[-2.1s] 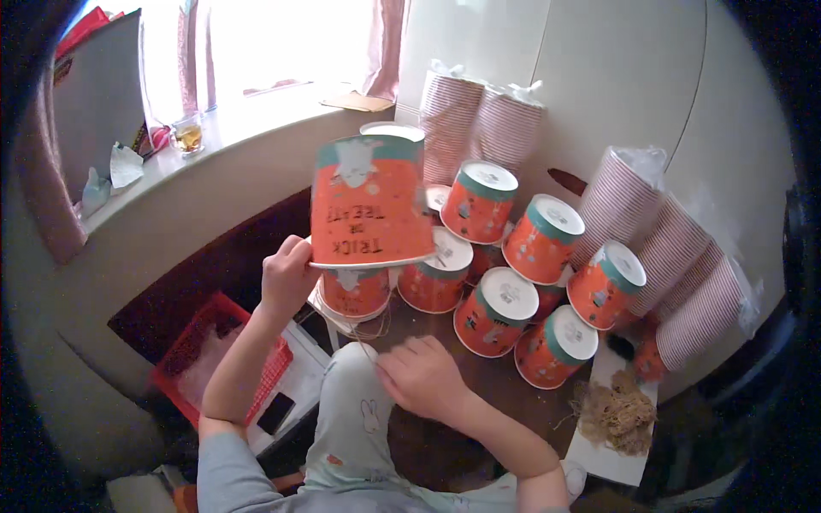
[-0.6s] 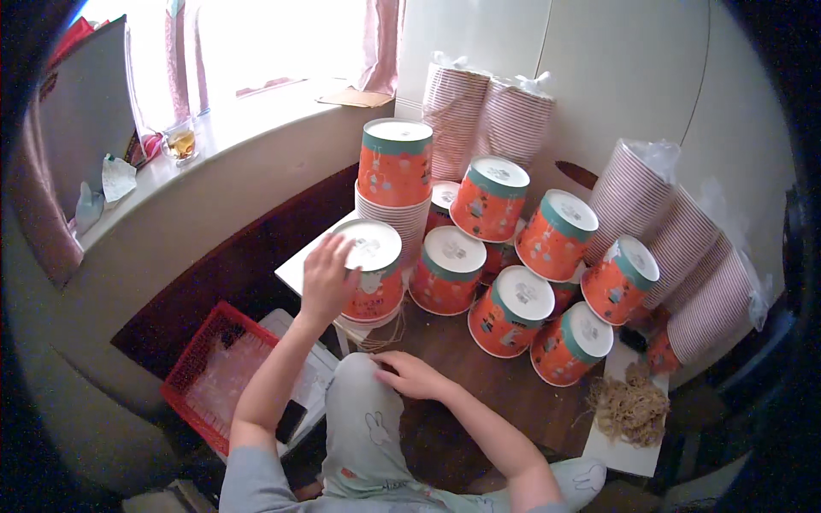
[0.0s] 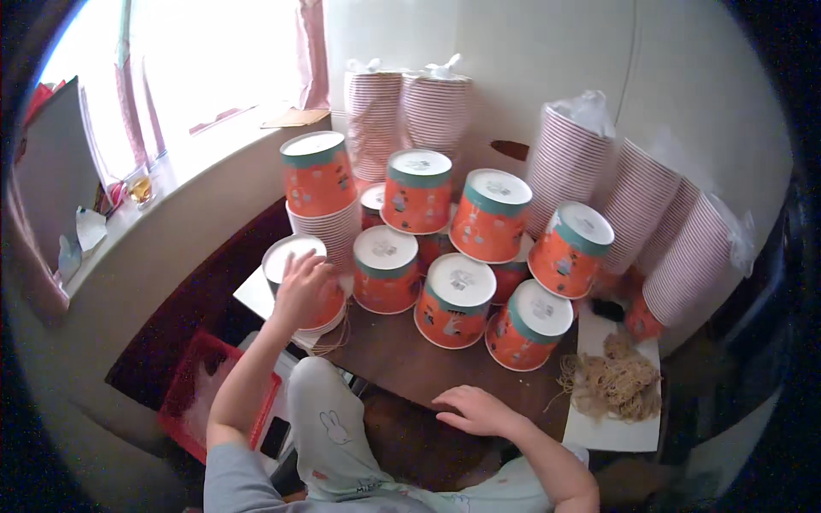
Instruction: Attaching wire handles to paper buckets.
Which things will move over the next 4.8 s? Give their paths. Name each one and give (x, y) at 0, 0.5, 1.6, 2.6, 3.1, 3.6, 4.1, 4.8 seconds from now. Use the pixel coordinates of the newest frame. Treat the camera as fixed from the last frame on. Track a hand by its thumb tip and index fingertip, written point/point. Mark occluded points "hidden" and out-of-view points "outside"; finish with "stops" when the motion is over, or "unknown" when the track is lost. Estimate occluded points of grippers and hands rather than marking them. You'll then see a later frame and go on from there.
orange paper bucket with white inside: (454, 300) (460, 302) (474, 373) (498, 372) (498, 375) (504, 372) stops
piece of brown twine: hidden hidden hidden (598, 331) (541, 361) (540, 359) (535, 358) (532, 363)
left hand: (331, 284)/(332, 272) (458, 308)/(457, 296) (448, 339)/(452, 330) (465, 376)/(462, 342) (452, 344)/(460, 340) (454, 350)/(460, 347) (461, 363)/(460, 381) (456, 371)/(450, 368)
right hand: (439, 417)/(437, 403) (453, 410)/(452, 394) (521, 364)/(518, 345) (606, 304)/(606, 303) (482, 354)/(483, 349) (478, 365)/(481, 356) (472, 370)/(475, 361) (466, 370)/(469, 365)

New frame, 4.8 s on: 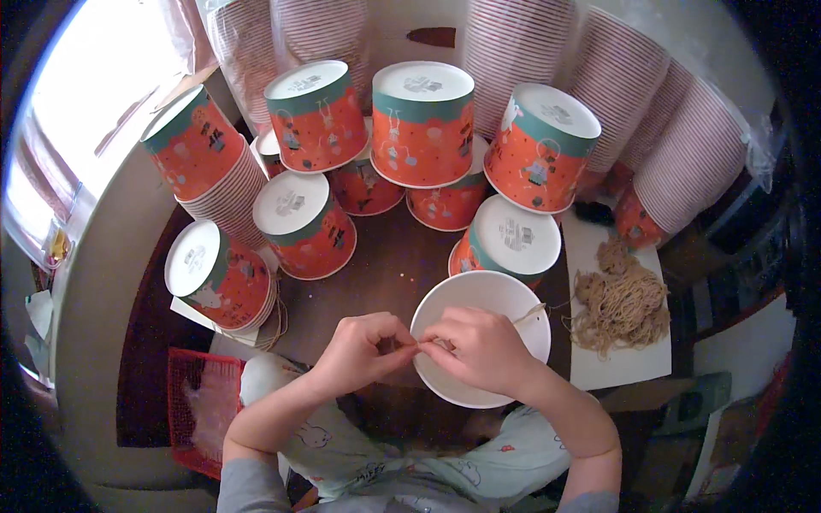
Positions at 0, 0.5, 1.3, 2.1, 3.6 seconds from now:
orange paper bucket with white inside: (481, 339) (477, 340) (477, 339) (455, 334) (463, 333)
piece of brown twine: (517, 322) (513, 324) (511, 324) (508, 315) (467, 303)
left hand: (415, 351)/(408, 348) (397, 355)/(399, 345) (403, 366)/(405, 357) (374, 340)/(373, 336) (407, 332)/(408, 325)
right hand: (428, 350)/(431, 342) (431, 353)/(430, 348) (423, 357)/(424, 353) (598, 270)/(608, 270) (427, 330)/(412, 297)

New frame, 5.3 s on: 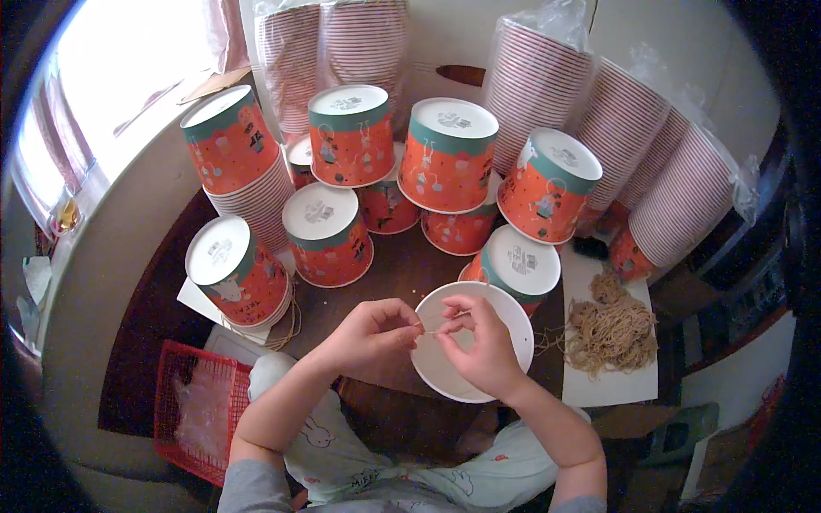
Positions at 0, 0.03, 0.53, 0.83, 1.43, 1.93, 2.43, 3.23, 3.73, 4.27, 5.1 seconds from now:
piece of brown twine: (443, 327) (442, 327) (426, 329) (424, 335) (431, 329) (425, 338) (426, 333) (421, 337) (422, 337) (422, 334) (426, 331)
left hand: (417, 333)/(420, 331) (416, 332)/(418, 330) (416, 339)/(412, 328) (422, 344)/(414, 317) (420, 335)/(410, 305) (402, 355)/(400, 340) (404, 333)/(408, 323) (397, 325)/(400, 313) (407, 346)/(392, 358) (406, 334)/(402, 329) (416, 335)/(417, 333)
right hand: (440, 337)/(447, 305) (441, 338)/(448, 305) (423, 353)/(422, 323) (423, 351)/(424, 319) (426, 347)/(425, 337) (428, 344)/(434, 337) (428, 340)/(434, 334) (427, 338)/(432, 333) (426, 339)/(432, 334) (424, 343)/(428, 337) (428, 337)/(432, 333)

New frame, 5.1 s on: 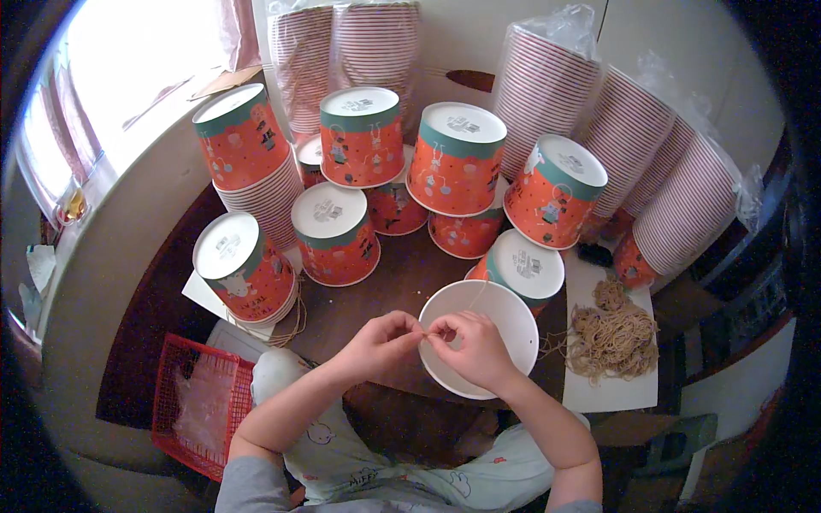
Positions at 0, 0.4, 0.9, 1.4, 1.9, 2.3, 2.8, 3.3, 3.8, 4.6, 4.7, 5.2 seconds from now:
left hand: (420, 335)/(420, 333) (418, 335)/(420, 339) (420, 336)/(417, 333) (418, 336)/(418, 331) (414, 333)/(412, 324) (412, 328)/(406, 321) (413, 328)/(407, 321) (405, 333)/(414, 321) (418, 339)/(413, 336) (412, 326)/(409, 320) (410, 324)/(406, 318) (405, 318)/(401, 315)
right hand: (431, 338)/(436, 334) (433, 341)/(436, 334) (430, 339)/(433, 336) (430, 339)/(432, 336) (429, 341)/(432, 336) (424, 354)/(423, 339) (419, 356)/(428, 346) (431, 338)/(437, 334) stops

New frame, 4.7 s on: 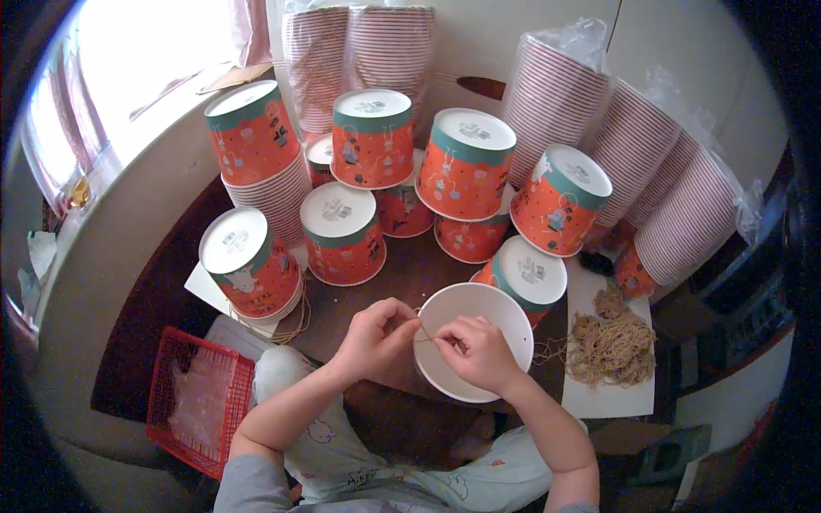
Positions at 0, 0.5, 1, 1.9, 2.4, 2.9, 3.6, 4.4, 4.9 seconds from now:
orange paper bucket with white inside: (473, 342) (476, 340) (478, 344) (471, 343) (470, 346) (471, 343) (473, 350) (482, 357) (486, 360)
piece of brown twine: (428, 333) (429, 327) (433, 331) (435, 341) (449, 336) (475, 323) (476, 320) (558, 290) (577, 312)
left hand: (417, 325)/(412, 319) (412, 318)/(407, 316) (414, 322)/(409, 323) (427, 346)/(424, 336) (422, 370)/(413, 362) (418, 371)/(412, 364) (409, 376)/(410, 370) (415, 374)/(410, 365) (468, 321)/(466, 304)
right hand: (438, 344)/(443, 341) (440, 343)/(445, 341) (443, 350)/(445, 345) (444, 346)/(447, 338) (472, 326)/(475, 322) (509, 304)/(515, 298) (507, 304)/(514, 299) (635, 255)/(633, 233) (638, 256)/(636, 268)

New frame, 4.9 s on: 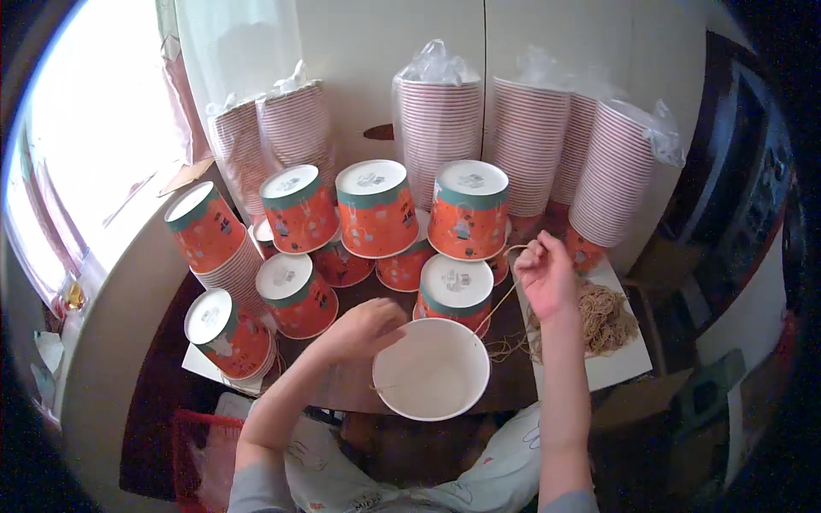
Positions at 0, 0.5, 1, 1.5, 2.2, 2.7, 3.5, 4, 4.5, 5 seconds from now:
piece of brown twine: (499, 303) (487, 314) (426, 344) (415, 345) (402, 354) (393, 364) (409, 392) stops
left hand: (402, 338)/(399, 325) (379, 363)/(382, 340) (406, 362)/(413, 338) (402, 360)/(412, 350) (381, 353)/(371, 348) (378, 352)/(370, 347) (373, 342)/(385, 332) (378, 351)/(389, 344) stops
right hand: (544, 231)/(545, 243) (503, 256)/(507, 250) (433, 300)/(434, 294) (417, 307)/(417, 303) (396, 344)/(398, 332) (381, 355)/(387, 342) (402, 349)/(405, 345) (396, 344)/(400, 340) stops

